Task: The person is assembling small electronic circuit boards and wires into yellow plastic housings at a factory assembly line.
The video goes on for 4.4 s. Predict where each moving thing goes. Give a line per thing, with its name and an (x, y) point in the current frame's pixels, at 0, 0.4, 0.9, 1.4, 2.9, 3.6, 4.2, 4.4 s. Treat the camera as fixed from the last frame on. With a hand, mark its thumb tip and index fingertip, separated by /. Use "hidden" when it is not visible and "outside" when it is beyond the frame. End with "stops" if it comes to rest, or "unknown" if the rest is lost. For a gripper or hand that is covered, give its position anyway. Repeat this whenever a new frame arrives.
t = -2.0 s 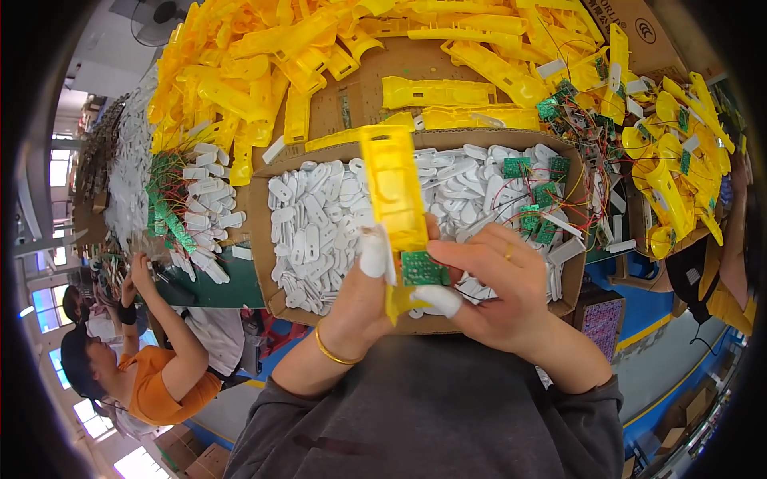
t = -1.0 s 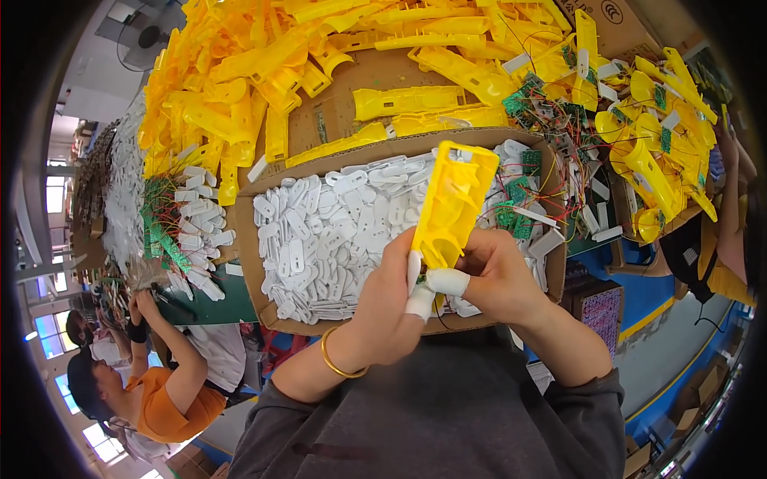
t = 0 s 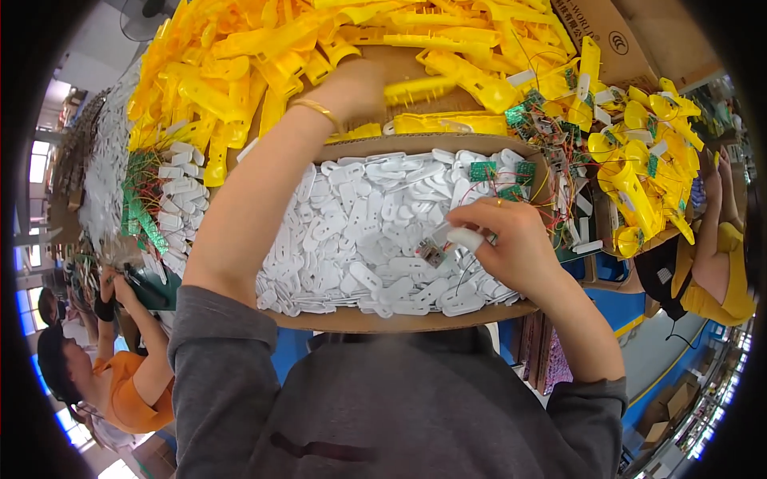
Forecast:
yellow plastic housing: (407, 91) (306, 204) (371, 232) (379, 232) (323, 234) (378, 220) (378, 219) (384, 222)
green circuit board with wires: (431, 251) hidden hidden hidden (400, 251) (391, 267) (381, 277) (386, 280)
small white plastic cover: hidden hidden (400, 285) (394, 277) (361, 267) (367, 262) (364, 270) hidden
left hand: (376, 113)/(387, 90) (293, 214)/(341, 205) (373, 256)/(387, 236) (382, 251)/(396, 235) (384, 270)/(350, 234) (345, 251)/(387, 231) (338, 233)/(400, 231) (347, 239)/(403, 237)
right hand: (468, 234)/(460, 220) (419, 247)/(410, 237) (392, 305)/(387, 295) (398, 273)/(405, 285) (426, 261)/(395, 226) (409, 279)/(401, 247) (413, 289)/(392, 260) (423, 289)/(395, 260)

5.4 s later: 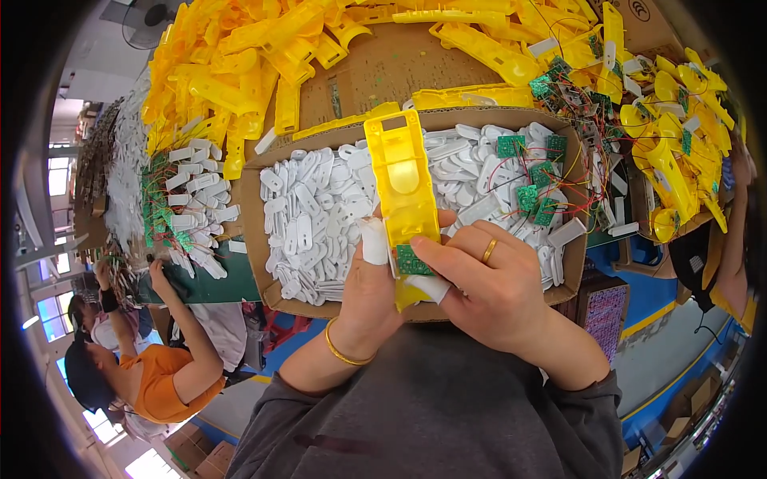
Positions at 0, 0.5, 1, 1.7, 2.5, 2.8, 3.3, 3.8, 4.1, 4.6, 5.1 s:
yellow plastic housing: (405, 199) (431, 197) (469, 197) (721, 101) (678, 95) stops
yellow plastic housing: (487, 51) (487, 51) (487, 51) (487, 51) (346, 104) (270, 180) (331, 224) (351, 236) (418, 224) (413, 234) (343, 231)
green circuit board with wires: (412, 260) (432, 257) (442, 258) (713, 101) (663, 89) stops
green circuit board with wires: (511, 146) (511, 146) (511, 146) (511, 146) (511, 146) (511, 146) (511, 146) (511, 146) (511, 146) (511, 146) (473, 180)
small white plastic cover: hidden hidden hidden hidden hidden (388, 214) (378, 254) (373, 271) (434, 264) (424, 286) (356, 261)
left hand: (366, 217)/(420, 200) (419, 231)/(429, 189) (445, 266)/(443, 188) (434, 182)/(452, 114) (288, 92)/(325, 81) (281, 260)/(289, 197) (358, 253)/(370, 217) (364, 248)/(372, 227) (435, 249)/(433, 219) (457, 305)/(435, 235) (392, 257)/(380, 221)
right hand: (440, 272)/(424, 246) (463, 270)/(438, 240) (455, 265)/(447, 230) unknown

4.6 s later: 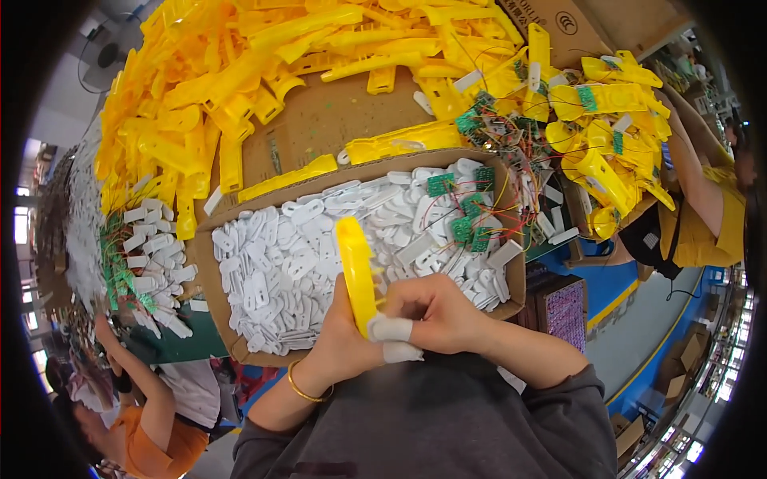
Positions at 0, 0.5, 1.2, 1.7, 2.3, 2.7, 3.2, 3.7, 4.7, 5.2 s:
yellow plastic housing: (360, 281) (299, 289) (248, 299) (360, 245) (350, 246) (350, 255) (337, 262) (332, 253) (370, 248) (389, 254)
green circuit board with wires: (440, 184) (408, 224) (349, 299) (379, 290) (362, 290) (393, 277) (398, 267) (369, 297) (381, 296) (393, 288)
small white plastic cover: (376, 327) (312, 313) (268, 316) hidden hidden hidden (341, 310) hidden hidden hidden
left hand: (410, 338)/(380, 279) (343, 305)/(328, 273) (302, 301)/(271, 272) (356, 263)/(388, 251) (323, 261)/(377, 253) (309, 259)/(366, 253) (316, 278)/(363, 259) (302, 266)/(355, 250) (346, 263)/(385, 251) (374, 277)/(384, 247)
right hand: (384, 318)/(395, 319) (439, 216)/(431, 189) (349, 327)/(329, 300) (392, 304)/(391, 274) (384, 299)/(371, 277) (409, 277)/(403, 254) (426, 267)/(409, 252) (388, 306)/(380, 281) (412, 299)/(390, 288) (410, 300)/(396, 279)

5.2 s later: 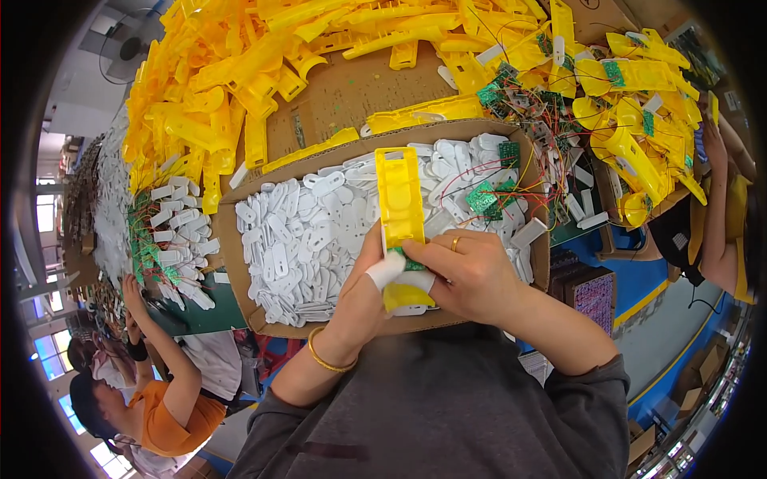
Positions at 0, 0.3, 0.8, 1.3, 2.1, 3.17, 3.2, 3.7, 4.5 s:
yellow plastic housing: (403, 223) (423, 215) (403, 230) (396, 252) (367, 256) (671, 69) (673, 65) (624, 75) (624, 75)
yellow plastic housing: (255, 138) (255, 138) (255, 138) (255, 138) (255, 138) (255, 138) (255, 138) (258, 140) (307, 267)
green circuit board with wires: (407, 259) (406, 262) (384, 279) hidden hidden (672, 65) (670, 59) (611, 74) (611, 74)
left hand: (389, 247)/(403, 218) (406, 273)/(411, 212) (411, 289)/(408, 229) (404, 312)/(392, 239) (371, 313)/(354, 249) (347, 231)/(360, 210) (338, 222)/(352, 208) (251, 140)/(265, 117) (272, 236)/(315, 232)
right hand: (427, 274)/(412, 250) (434, 284)/(421, 256) (407, 289)/(402, 265) (396, 303)/(385, 276) (374, 294)/(358, 260) (676, 88)/(660, 72) (688, 80)/(674, 66) (470, 218)/(463, 198) (390, 260)/(380, 255)

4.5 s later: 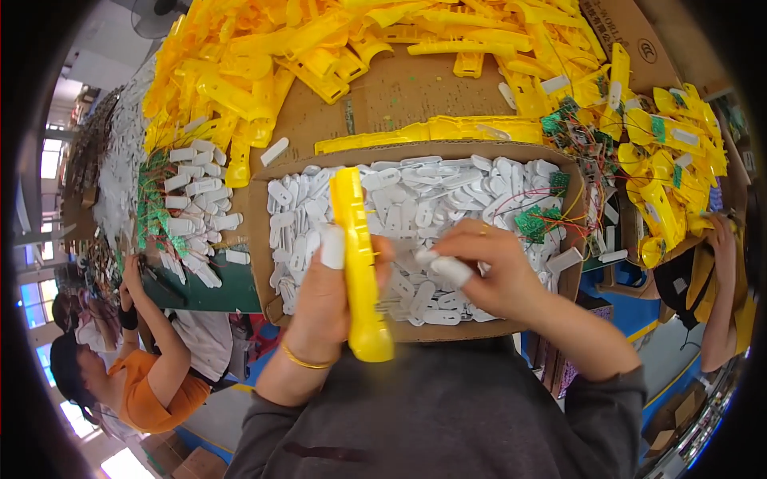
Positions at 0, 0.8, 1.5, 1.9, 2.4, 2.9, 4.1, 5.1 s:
yellow plastic housing: (360, 263) (431, 269) (330, 243) (307, 252) (371, 233) (410, 222) (468, 230) (449, 202)
green circuit board with wires: (531, 223) (531, 223) (438, 282) (416, 263) (425, 284) (423, 278) (448, 287) (448, 249)
small white plastic cover: (425, 257) (429, 311) (353, 299) (350, 301) (374, 273) hidden (437, 272) hidden
left hand: (325, 225)/(371, 227) (432, 254)/(430, 224) (416, 302)/(389, 254) (399, 296)/(372, 257) (352, 232)/(407, 225) (383, 244)/(425, 234) (445, 299)/(459, 234) (426, 215)/(459, 197)
right hand: (442, 268)/(435, 261) (438, 317)/(440, 310) (462, 274)/(446, 254) (448, 276)/(425, 243) (426, 302)/(430, 261) (442, 287)/(432, 264) (464, 291)/(453, 262) (462, 277)/(449, 220)

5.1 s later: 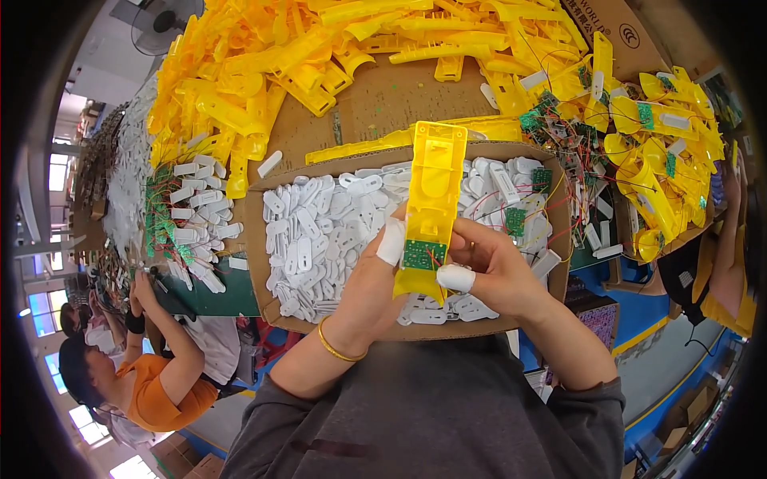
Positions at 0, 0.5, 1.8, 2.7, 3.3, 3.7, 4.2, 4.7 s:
yellow plastic housing: (431, 210) (658, 120) stops
yellow plastic housing: hidden hidden (326, 256) (419, 286) (312, 275) (300, 268) (359, 245) (391, 237)
green circuit board with wires: (423, 255) hidden (641, 117) stops
green circuit board with wires: hidden hidden hidden hidden (440, 274) (396, 286) (400, 294) (401, 285)
small white plastic cover: hidden hidden hidden (415, 332) (350, 329) (341, 311) (356, 277) (372, 279)
left hand: (396, 223)/(433, 204) (297, 157)/(305, 141) (305, 261)/(315, 228) (445, 348)/(441, 272) (405, 331)/(364, 255) (385, 308)/(340, 253) (336, 247)/(383, 229) (364, 257)/(406, 243)
right hand: (436, 281)/(424, 227) (705, 133)/(708, 119) (392, 261)/(387, 252) (435, 327)/(435, 320) (496, 274)/(468, 258) (421, 293)/(391, 265) (409, 308)/(405, 280) (418, 300)/(405, 280)

